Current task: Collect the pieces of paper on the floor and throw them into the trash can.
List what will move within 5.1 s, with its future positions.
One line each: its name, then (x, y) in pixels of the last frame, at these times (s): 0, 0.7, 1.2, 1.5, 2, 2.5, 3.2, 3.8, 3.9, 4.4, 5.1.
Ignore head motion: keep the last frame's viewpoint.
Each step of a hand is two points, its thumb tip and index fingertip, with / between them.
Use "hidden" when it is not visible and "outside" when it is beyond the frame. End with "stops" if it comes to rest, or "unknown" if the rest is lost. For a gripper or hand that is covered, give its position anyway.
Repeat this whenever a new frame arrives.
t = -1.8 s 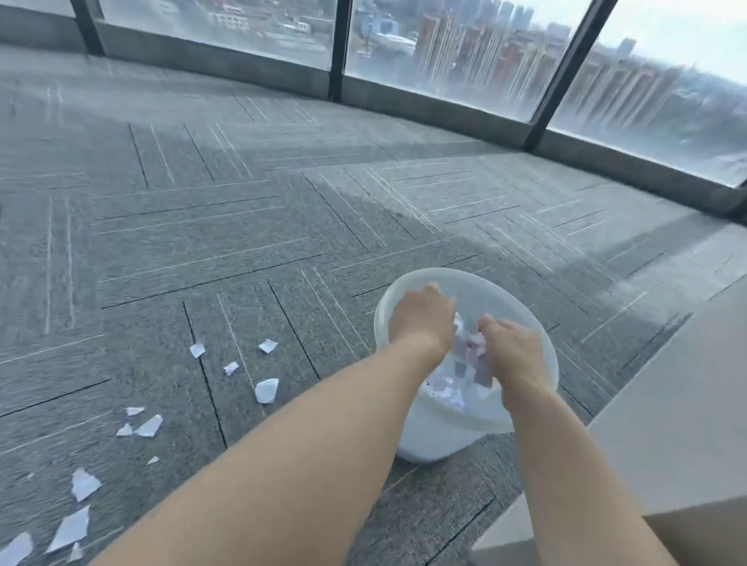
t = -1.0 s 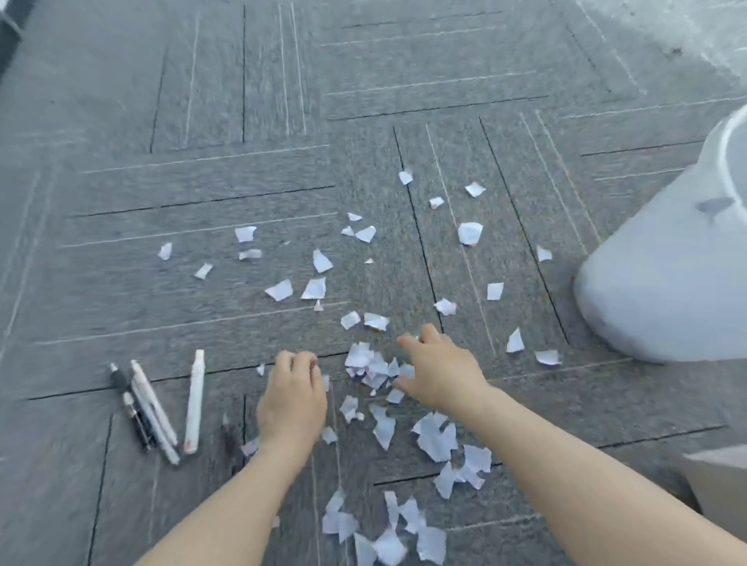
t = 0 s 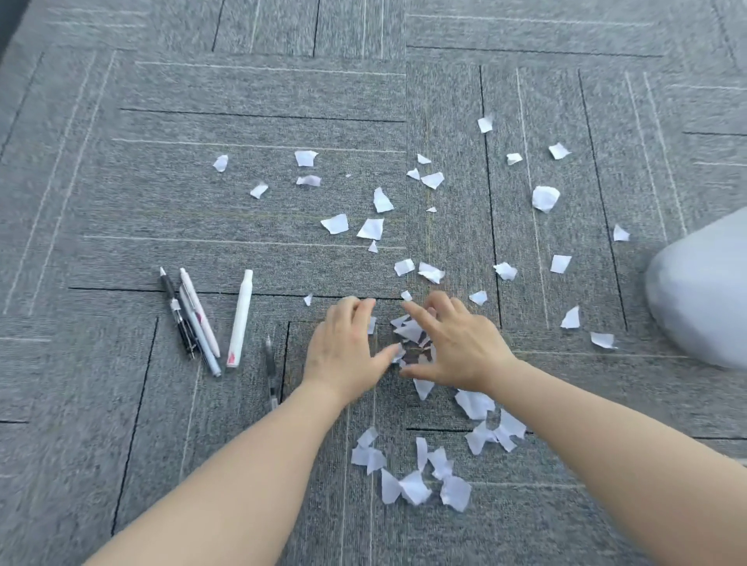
bunch of white paper scraps: (409, 330) (403, 342) outside hidden hidden hidden hidden hidden hidden hidden hidden
rounded white paper scrap: (545, 198) (545, 198) (545, 198) (545, 198) (545, 198) (532, 186) hidden hidden hidden hidden hidden
white paper scrap: (382, 201) (382, 201) (382, 201) (382, 201) (382, 201) (382, 201) (382, 201) (382, 201) (382, 201) (389, 197) (398, 192)
white paper scrap: (433, 180) (433, 180) (433, 180) (433, 180) (433, 180) (433, 180) (411, 168) stops
white paper scrap: (258, 190) (258, 190) (258, 190) (258, 190) (258, 190) (258, 190) (258, 190) (247, 165) hidden hidden hidden
left hand: (398, 341)/(370, 298) (390, 333)/(389, 334) outside outside (548, 138)/(553, 149) (360, 224)/(324, 192) (368, 238)/(372, 227) (285, 170)/(257, 161) (295, 175)/(267, 167) (302, 170)/(293, 173) (229, 148)/(220, 160)
right hand: (401, 367)/(407, 301) (423, 339)/(411, 335) outside outside (638, 127)/(615, 142) (539, 192)/(547, 180) (409, 165)/(419, 164) (413, 153)/(428, 153) (424, 151)/(430, 154) (369, 188)/(382, 190) (396, 156)/(419, 163)

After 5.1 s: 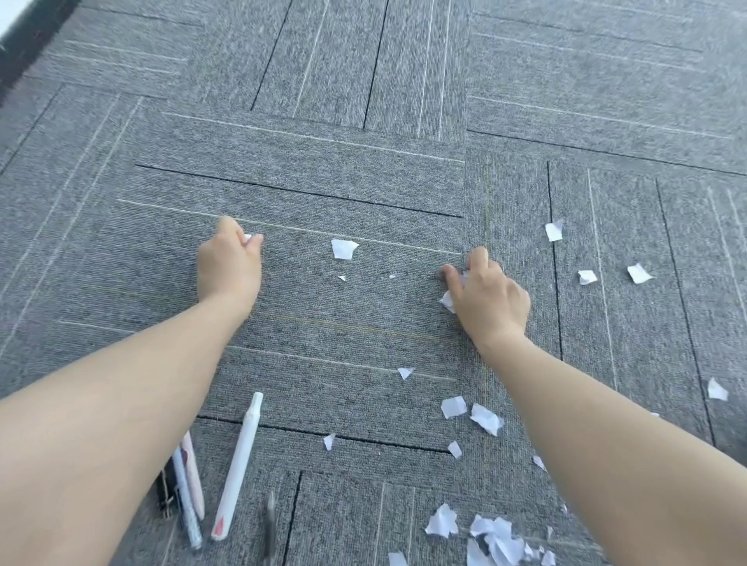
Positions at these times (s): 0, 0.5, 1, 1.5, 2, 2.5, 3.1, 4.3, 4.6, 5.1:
white paper scrap: (448, 301) (461, 307) (435, 348) (431, 347) (399, 317) (499, 381) (499, 378) (678, 348) outside hidden
white paper scrap: (343, 249) (343, 249) (349, 260) (304, 251) (306, 253) (310, 256) hidden (618, 285) hidden hidden
left hand: (254, 232)/(241, 243) (265, 222)/(260, 254) (357, 236)/(337, 243) (352, 269)/(334, 268) (343, 266)/(332, 276) (298, 249)/(300, 236) (424, 301)/(419, 310) (634, 287)/(624, 302) outside outside
right hand: (451, 262)/(476, 270) (469, 262)/(476, 298) (417, 310)/(440, 322) (419, 304)/(436, 308) (394, 274)/(397, 279) (491, 339)/(493, 327) (509, 332)/(505, 339) (738, 296)/(724, 300) outside unknown

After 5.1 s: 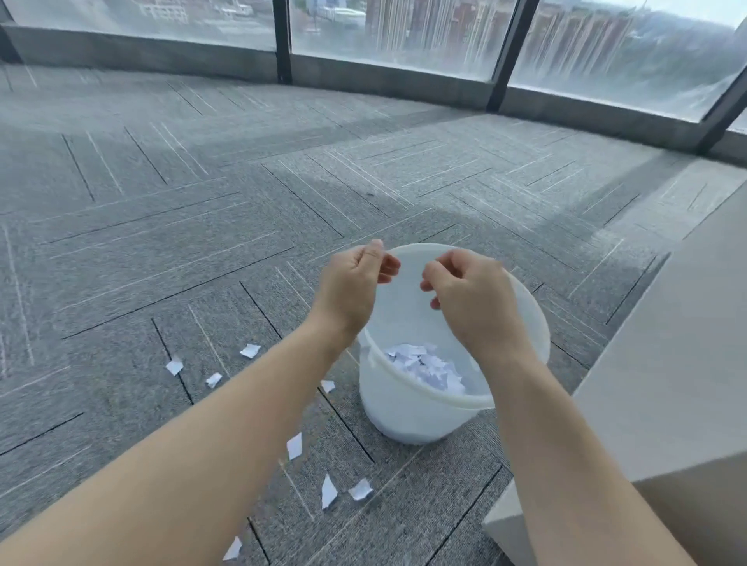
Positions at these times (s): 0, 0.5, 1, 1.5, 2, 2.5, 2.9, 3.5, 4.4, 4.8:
bunch of white paper scraps: hidden outside outside outside outside outside outside outside (372, 309) hidden
left hand: (373, 241)/(395, 270) (149, 545)/(130, 538) outside/(147, 557) (180, 562)/(189, 554) (248, 547)/(234, 527) outside outside outside (320, 330)/(314, 340) (421, 297)/(419, 299)
right hand: (429, 263)/(422, 280) (279, 464)/(279, 442) (269, 468)/(271, 472) (239, 506)/(248, 505) (311, 500)/(324, 494) (343, 491)/(364, 489) outside outside (380, 288)/(380, 305) (455, 295)/(448, 295)

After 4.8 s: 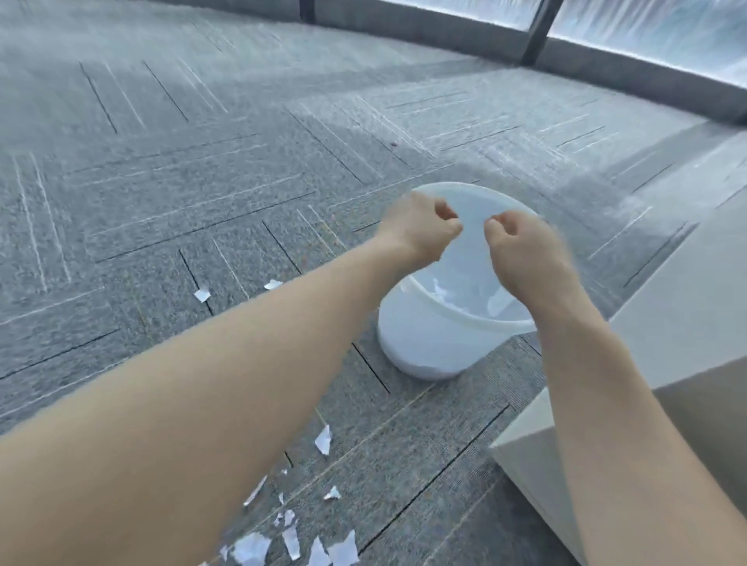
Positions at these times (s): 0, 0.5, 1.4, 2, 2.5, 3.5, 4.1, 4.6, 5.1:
bunch of white paper scraps: (249, 549) (249, 549) (243, 562) (239, 471) (461, 262) hidden hidden hidden hidden
left hand: (458, 222)/(455, 226) (186, 467)/(179, 454) outside/(233, 553) (240, 469)/(245, 463) (437, 236)/(444, 223) (221, 411)/(178, 368) (218, 410)/(179, 361) (219, 411)/(180, 361) (211, 385)/(184, 352)
right hand: (492, 222)/(483, 225) (284, 426)/(284, 408) outside/(240, 526) (250, 457)/(255, 458) (476, 247)/(477, 239) (260, 294)/(280, 276) (244, 309)/(243, 309) (232, 308)/(240, 301) (334, 316)/(353, 309)

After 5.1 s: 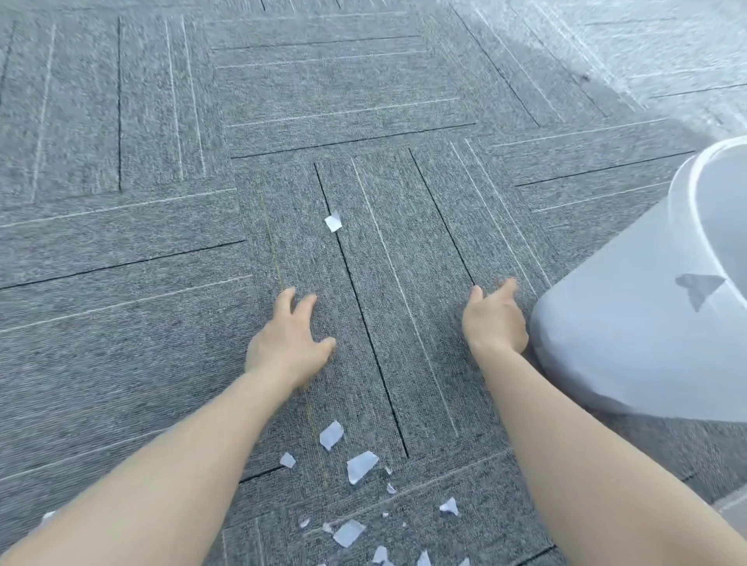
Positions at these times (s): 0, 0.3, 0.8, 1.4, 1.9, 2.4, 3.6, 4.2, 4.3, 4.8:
white paper scrap: (362, 466) (362, 466) (362, 466) (362, 466) (362, 466) (362, 466) (325, 434) hidden hidden hidden
left hand: (334, 333)/(310, 286) (341, 276)/(326, 243) (351, 244)/(337, 213) (353, 263)/(364, 261) outside (512, 268)/(542, 278) (263, 428)/(260, 431) (230, 413)/(225, 422) (265, 455)/(259, 462) (320, 534)/(328, 508)
right hand: (485, 291)/(508, 288) (484, 303)/(489, 298) (453, 289)/(453, 300) (458, 294)/(452, 301) outside (707, 255)/(681, 257) (325, 439)/(327, 432) (339, 548)/(357, 521) (343, 533)/(356, 527) outside

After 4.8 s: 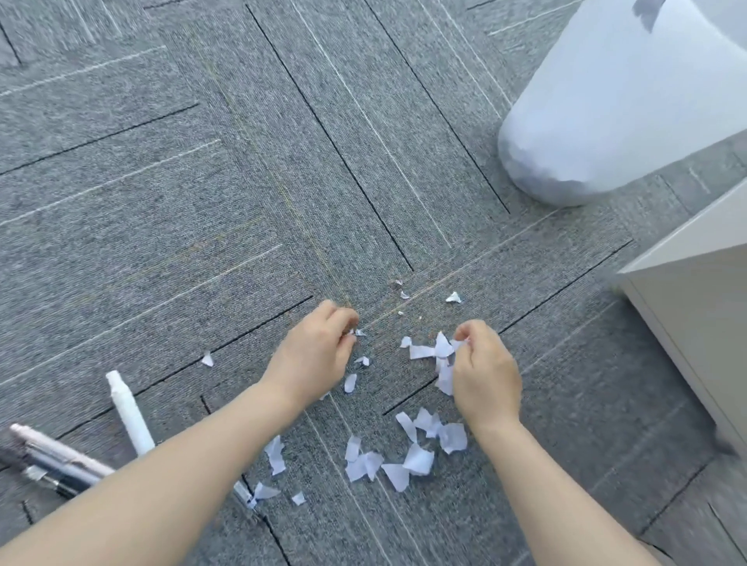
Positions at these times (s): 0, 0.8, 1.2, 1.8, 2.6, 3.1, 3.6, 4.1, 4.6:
bunch of white paper scraps: (441, 356) (419, 352) (463, 389) hidden hidden hidden hidden hidden hidden
bunch of white paper scraps: (409, 450) (409, 450) (421, 455) (416, 439) outside hidden hidden hidden hidden
white paper scrap: hidden hidden hidden hidden hidden hidden (442, 383) (436, 387) (449, 409)
left hand: (356, 334)/(357, 317) (374, 341)/(378, 341) (428, 505)/(412, 420) (400, 431)/(405, 432) outside outside (377, 326)/(378, 323) (395, 436)/(403, 398) (377, 422)/(375, 435)
right hand: (468, 339)/(454, 338) (425, 347)/(440, 355) (443, 404)/(449, 414) (433, 416)/(435, 420) outside outside (439, 343)/(431, 338) (441, 378)/(440, 374) (448, 394)/(451, 395)

